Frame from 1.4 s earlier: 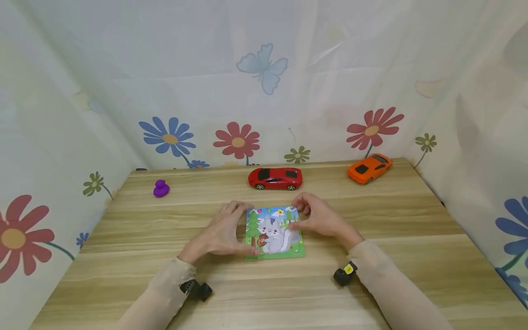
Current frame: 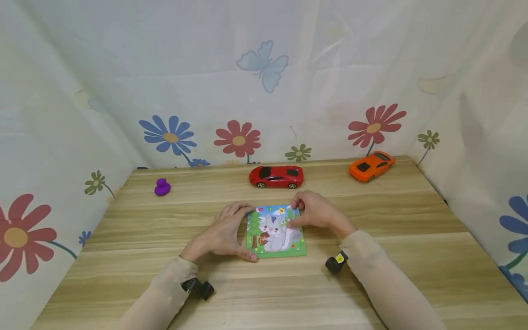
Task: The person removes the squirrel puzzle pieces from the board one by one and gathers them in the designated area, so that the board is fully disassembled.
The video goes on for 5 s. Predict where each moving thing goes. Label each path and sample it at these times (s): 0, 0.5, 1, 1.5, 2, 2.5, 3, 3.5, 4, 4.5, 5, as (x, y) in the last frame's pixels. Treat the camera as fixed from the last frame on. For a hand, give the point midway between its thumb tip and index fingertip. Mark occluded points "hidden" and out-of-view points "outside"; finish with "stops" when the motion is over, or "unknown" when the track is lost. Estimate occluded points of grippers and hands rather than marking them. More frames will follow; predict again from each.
puzzle piece with sky and trees: (289, 214) (289, 214) (288, 213) (288, 213) (288, 212) (288, 213) (293, 200) (326, 184) (351, 184) (355, 199) (357, 208)
right hand: (285, 216) (285, 216) (285, 215) (283, 212) (285, 213) (285, 214) (290, 202) (322, 185) (346, 185) (350, 198) (351, 208)

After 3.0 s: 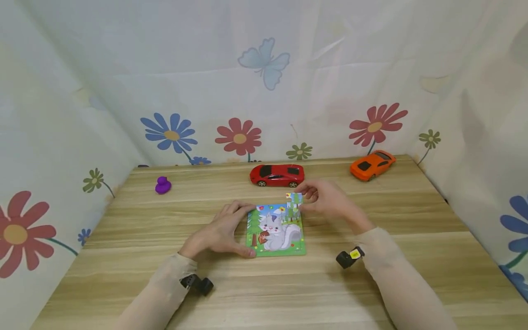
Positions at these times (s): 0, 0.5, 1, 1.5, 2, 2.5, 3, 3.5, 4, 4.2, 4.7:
puzzle piece with sky and trees: (295, 199) (328, 183) (352, 183) (357, 197) (358, 207) (363, 210) stops
right hand: (291, 201) (324, 183) (347, 184) (351, 197) (352, 207) (356, 209) (356, 209) (356, 206) (349, 197) (345, 194) (325, 188)

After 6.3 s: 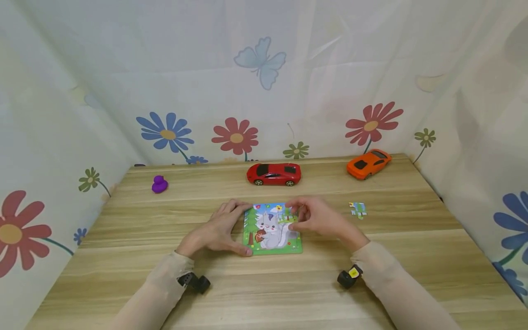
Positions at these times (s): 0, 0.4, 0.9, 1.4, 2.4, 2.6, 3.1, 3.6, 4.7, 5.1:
puzzle piece with top of squirrel tail: (286, 225) (286, 225) (287, 226) (287, 225) (287, 219) (289, 214) (303, 197) (335, 189) (363, 231) (363, 235)
right hand: (282, 217) (281, 223) (279, 224) (279, 225) (281, 216) (284, 212) (296, 198) (326, 191) (355, 229) (355, 231)

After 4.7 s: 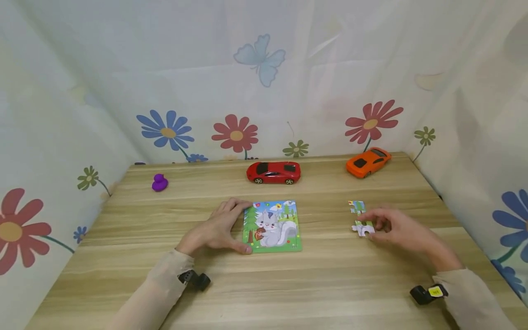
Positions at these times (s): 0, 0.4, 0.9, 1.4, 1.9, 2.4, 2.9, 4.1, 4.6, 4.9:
right hand: (355, 227) (355, 229) (354, 229) (355, 229) (344, 215) (313, 204) (286, 216) (282, 234) stops

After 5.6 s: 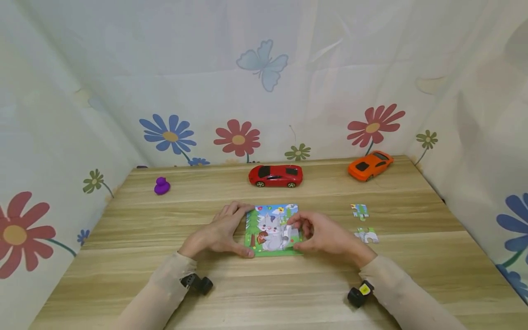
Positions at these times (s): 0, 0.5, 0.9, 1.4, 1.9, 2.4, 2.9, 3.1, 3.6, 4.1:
puzzle piece with tail base and grass: (291, 235) (305, 216) (328, 203) (350, 195) (366, 200) (373, 223) (376, 246) (377, 253) (379, 259) (379, 258)
right hand: (286, 234) (300, 215) (321, 203) (341, 194) (357, 199) (363, 221) (367, 242) (368, 250) (370, 255) (369, 254)

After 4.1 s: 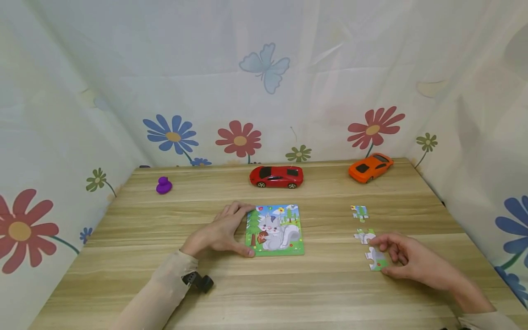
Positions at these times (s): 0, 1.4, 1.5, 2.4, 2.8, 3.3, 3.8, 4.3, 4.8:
right hand: (368, 255) (349, 219) (343, 212) (293, 186) (280, 190) (271, 206) (271, 212) stops

